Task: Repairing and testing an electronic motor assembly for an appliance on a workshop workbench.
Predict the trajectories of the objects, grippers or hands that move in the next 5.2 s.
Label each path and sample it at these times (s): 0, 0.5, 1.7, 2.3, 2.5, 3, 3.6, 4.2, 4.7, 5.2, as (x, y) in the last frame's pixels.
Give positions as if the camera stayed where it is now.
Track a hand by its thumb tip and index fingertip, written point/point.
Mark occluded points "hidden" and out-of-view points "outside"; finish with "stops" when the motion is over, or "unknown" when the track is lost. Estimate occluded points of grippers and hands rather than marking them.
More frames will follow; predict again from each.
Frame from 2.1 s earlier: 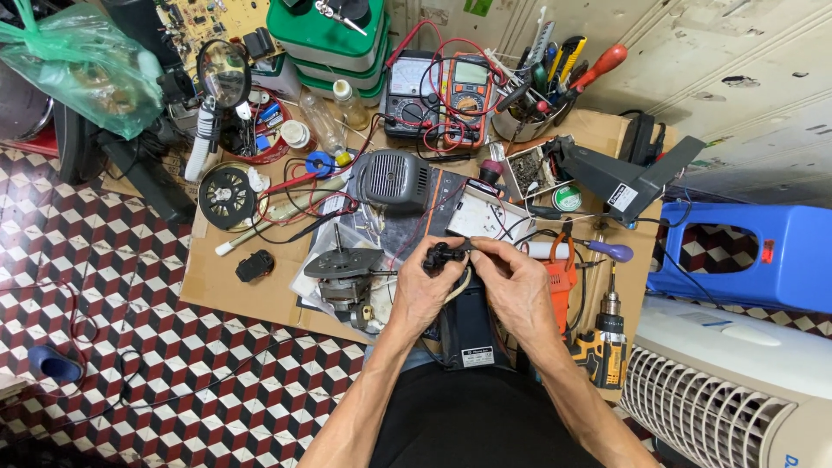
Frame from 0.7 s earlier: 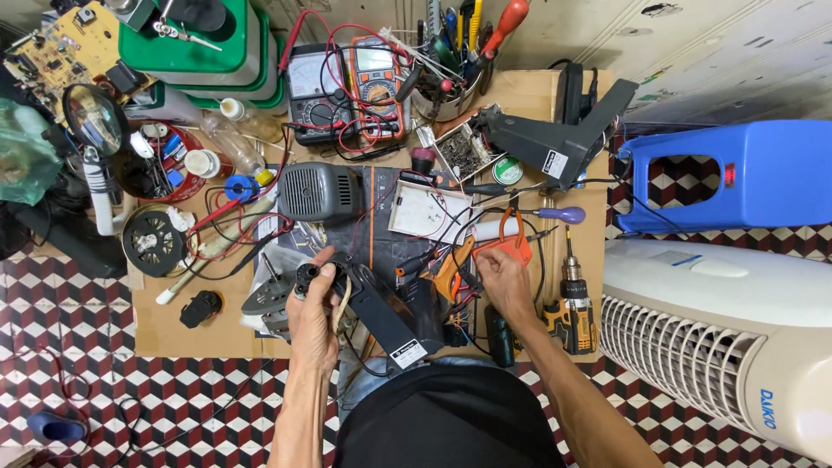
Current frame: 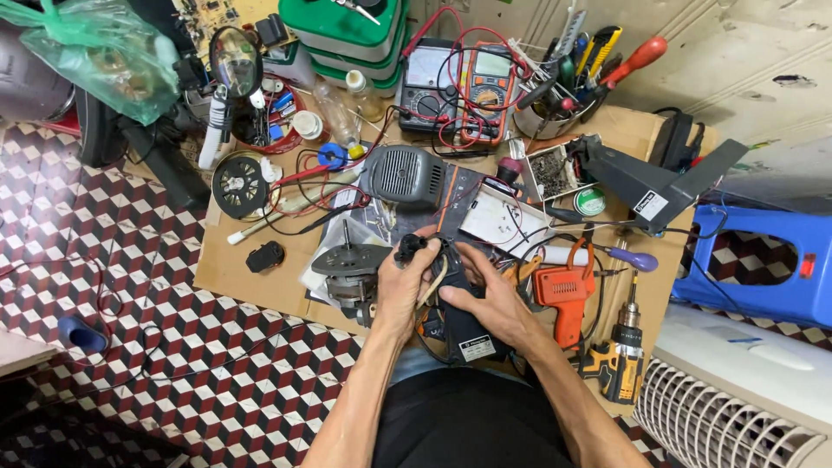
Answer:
black plastic fan housing with white label and cable: (462, 309) (469, 291) (490, 260) (503, 252) (503, 254) (472, 272) (423, 299) (417, 297) (437, 292) (457, 298)
small black plastic pivot joint: (410, 248) (423, 228) (450, 194) (469, 185) (470, 187) (435, 208) (382, 239) (376, 240) (368, 235) (380, 244)
left hand: (434, 243)/(436, 230) (430, 230)/(439, 212) (463, 195)/(468, 187) (484, 187)/(486, 178) (485, 189)/(488, 180) (450, 210)/(452, 193) (391, 240)/(399, 223) (385, 242)/(393, 225) (383, 237)/(384, 227) (396, 261)/(389, 227)
right hand: (449, 288)/(460, 246) (452, 262)/(452, 231) (498, 193)/(490, 198) (515, 189)/(504, 190) (514, 190)/(503, 191) (486, 209)/(477, 206) (438, 245)/(429, 237) (405, 297)/(421, 252) (404, 302)/(440, 251) (421, 300)/(461, 248)

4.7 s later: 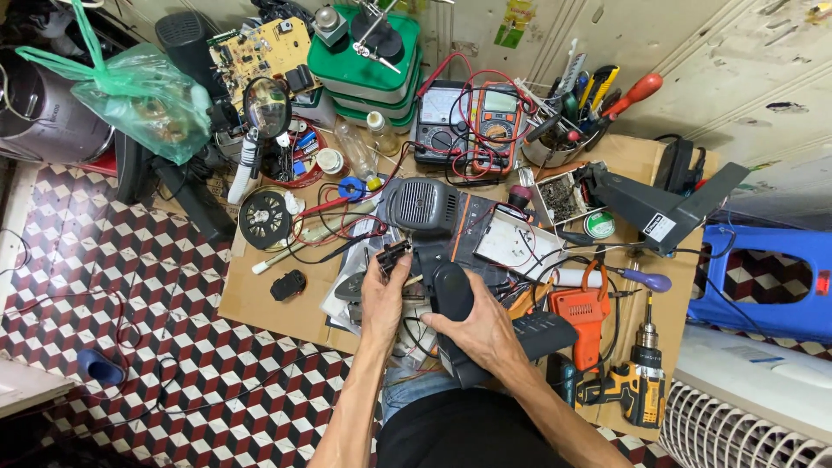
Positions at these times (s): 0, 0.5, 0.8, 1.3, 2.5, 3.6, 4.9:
black plastic fan housing with white label and cable: (458, 309) (478, 315) (478, 316) (481, 320) (486, 319) (495, 321) (494, 315)
small black plastic pivot joint: (391, 256) (403, 265) (416, 262) (412, 266) (443, 271) (454, 270) (450, 271)
left hand: (406, 258)/(405, 249) (419, 280)/(411, 248) (405, 276)/(412, 247) (422, 281)/(404, 247) (444, 292)/(435, 264) (456, 298)/(443, 261) (457, 283)/(450, 264)
right hand: (427, 320)/(460, 270) (444, 317)/(480, 267) (445, 321)/(482, 273) (456, 322)/(485, 280) (462, 322)/(492, 279) (477, 321)/(490, 285) (471, 319)/(500, 279)

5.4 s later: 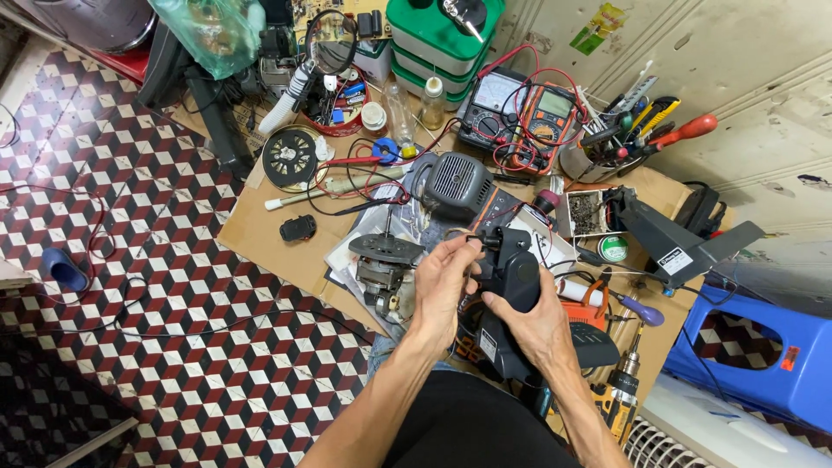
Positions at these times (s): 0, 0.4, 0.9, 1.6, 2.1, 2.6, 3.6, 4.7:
black plastic fan housing with white label and cable: (515, 302) (515, 299) (516, 305) (511, 309) (541, 301) (560, 312) (570, 256) (556, 237)
small black plastic pivot joint: (486, 243) (493, 241) (491, 243) (486, 247) (444, 234) (464, 245) (429, 240) (371, 247)
left hand: (474, 245)/(474, 241) (481, 238)/(482, 238) (486, 251)/(490, 241) (485, 251)/(480, 246) (440, 231)/(441, 228) (440, 245)/(447, 243) (412, 244)/(415, 240) (357, 257)/(359, 250)
right hand: (488, 299)/(526, 268) (489, 298)/(530, 264) (488, 304)/(532, 264) (483, 307)/(521, 271) (526, 293)/(549, 266) (567, 305)/(549, 272) (506, 281)/(559, 225) (483, 275)/(479, 230)

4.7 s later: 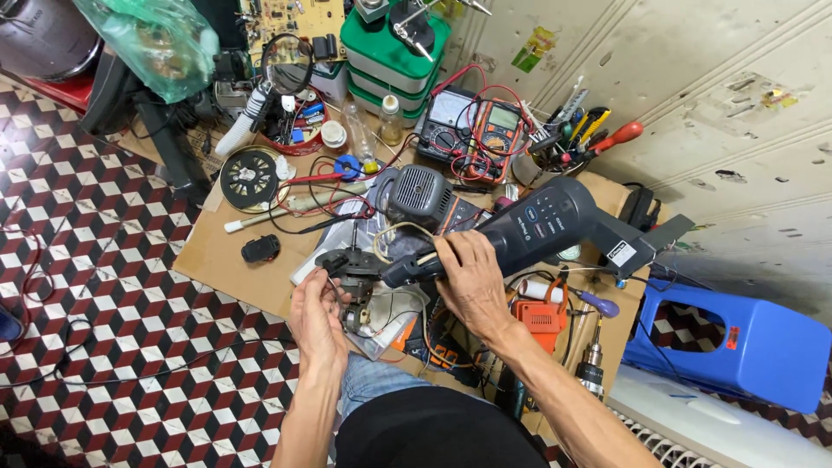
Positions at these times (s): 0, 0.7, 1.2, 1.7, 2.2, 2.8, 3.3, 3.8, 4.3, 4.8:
black plastic fan housing with white label and cable: (507, 238) (500, 245) (582, 238) (565, 257) (550, 268) (514, 287) (511, 294) (508, 294) (500, 295) (493, 302)
small black plastic pivot joint: (334, 264) (331, 263) (344, 259) (354, 261) (386, 258) (507, 234) (504, 247) (484, 247) (465, 243) (464, 246)
left hand: (320, 275)/(322, 268) (314, 275)/(315, 271) (327, 271)/(330, 268) (337, 270)/(341, 264) (368, 265)/(371, 259) (505, 268)/(495, 224) (503, 279)/(491, 239) (487, 270)/(477, 236) (463, 256)/(460, 230) (465, 259)/(459, 232)
right hand: (445, 280)/(437, 237) (484, 239)/(531, 214) (584, 237)/(597, 233) (627, 240)/(607, 234) (621, 243)/(598, 234) (505, 286)/(524, 256) (482, 299)/(510, 265) (475, 294)/(525, 254) (471, 297)/(521, 241) (463, 304)/(514, 249)

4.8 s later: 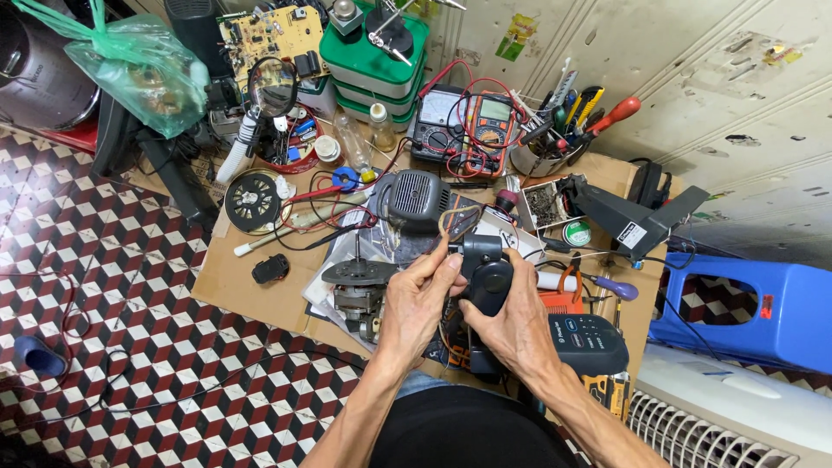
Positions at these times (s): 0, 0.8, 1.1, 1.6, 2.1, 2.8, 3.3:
black plastic fan housing with white label and cable: (493, 302) (491, 299) (474, 308) (455, 321) (453, 325) (458, 324) (467, 316)
small black plastic pivot joint: (456, 248) (447, 254) (423, 274) (401, 284) (399, 290) (410, 293) (429, 282)
left hand: (457, 262)/(451, 235) (430, 253)/(443, 248) (409, 213)/(443, 213) (370, 217)/(442, 232) (368, 224)/(425, 237) (373, 231)/(440, 242) (418, 296)/(413, 280)
right hand: (463, 306)/(509, 246) (464, 307)/(505, 248) (451, 322)/(480, 257) (436, 337)/(456, 266) (437, 339)/(453, 275) (432, 327)/(456, 274) (438, 313)/(476, 271)

